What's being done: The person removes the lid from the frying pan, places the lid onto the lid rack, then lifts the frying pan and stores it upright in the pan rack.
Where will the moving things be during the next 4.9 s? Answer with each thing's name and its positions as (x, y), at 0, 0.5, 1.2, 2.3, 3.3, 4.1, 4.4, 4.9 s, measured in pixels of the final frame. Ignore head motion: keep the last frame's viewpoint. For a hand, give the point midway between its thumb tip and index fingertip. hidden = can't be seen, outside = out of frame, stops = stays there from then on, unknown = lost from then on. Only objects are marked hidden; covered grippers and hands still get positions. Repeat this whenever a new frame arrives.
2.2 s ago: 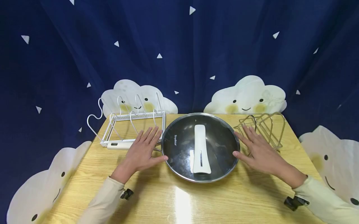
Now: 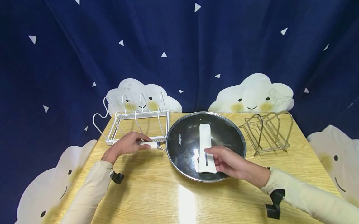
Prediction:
glass lid with white handle: (206, 147) (206, 147) (206, 147) (207, 146) (218, 135) (238, 124) (249, 117) (272, 111)
left hand: (153, 145) (153, 145) (153, 145) (153, 145) (153, 144) (172, 135) (180, 132) (195, 126)
right hand: (205, 153) (200, 154) (200, 154) (202, 152) (213, 150) (232, 145) (241, 141) (259, 135)

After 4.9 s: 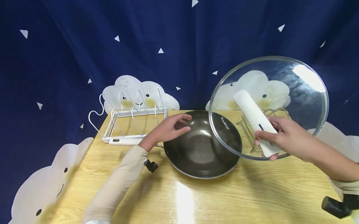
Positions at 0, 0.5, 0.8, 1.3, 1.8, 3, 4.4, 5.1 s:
glass lid with white handle: (268, 108) (288, 105) (301, 100) (313, 98) (326, 94) (328, 94) (299, 104) (295, 107)
left hand: (192, 123) (206, 119) (215, 116) (233, 111) (246, 111) (256, 113) stops
right hand: (256, 132) (270, 129) (280, 125) (293, 124) (306, 121) (313, 121) (287, 130) (284, 132)

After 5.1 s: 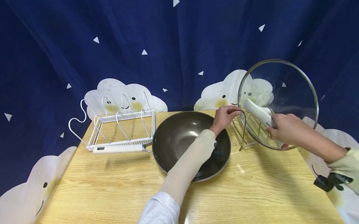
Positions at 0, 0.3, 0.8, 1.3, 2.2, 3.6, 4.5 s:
glass lid with white handle: (278, 105) (276, 103) (273, 103) (270, 103) (267, 104) (258, 105) (258, 105)
left hand: (242, 111) (242, 111) (241, 111) (241, 111) (242, 111) (237, 114) (229, 117)
right hand: (269, 129) (268, 129) (266, 128) (264, 127) (261, 126) (257, 124) (262, 129)

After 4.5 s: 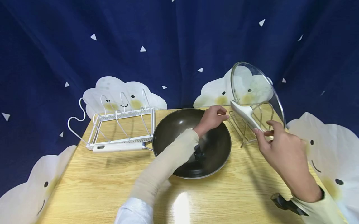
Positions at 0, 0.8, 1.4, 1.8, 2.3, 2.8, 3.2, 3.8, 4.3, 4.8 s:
dark frying pan with white handle: (192, 143) (192, 143) (192, 143) (192, 143) (192, 143) (192, 143) (192, 143) (192, 143) (191, 137) (190, 135)
left hand: (229, 114) (194, 124) (161, 128) (140, 135) (132, 142) (129, 145) (129, 145) (129, 147) (129, 153) (131, 159)
right hand: (263, 126) (239, 136) (230, 141) (231, 140) (230, 140) (229, 142) (229, 142) (228, 138) (226, 130) (224, 125)

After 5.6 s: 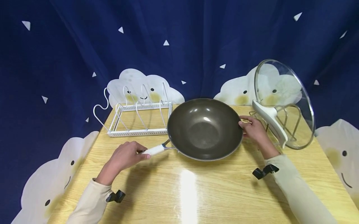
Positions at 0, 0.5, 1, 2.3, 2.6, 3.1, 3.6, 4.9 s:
dark frying pan with white handle: (205, 129) (205, 127) (204, 125) (204, 124) stops
left hand: (151, 156) (154, 156) (157, 158) (164, 166) (166, 168) (172, 173) (179, 177) (205, 179)
right hand: (240, 118) (239, 114) (238, 111) (234, 107) (233, 106) (231, 104) (227, 101) (221, 95)

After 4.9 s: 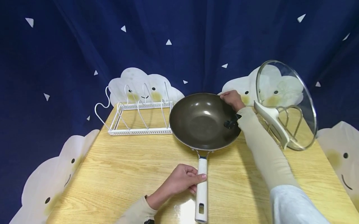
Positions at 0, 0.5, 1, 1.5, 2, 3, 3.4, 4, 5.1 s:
left hand: (206, 179) (205, 180) (206, 180) (208, 192) (208, 189) (208, 189) (210, 191) (214, 190) (217, 193)
right hand: (222, 96) (224, 96) (223, 95) (216, 118) (211, 147) (201, 160) (198, 156) (198, 156) (200, 159)

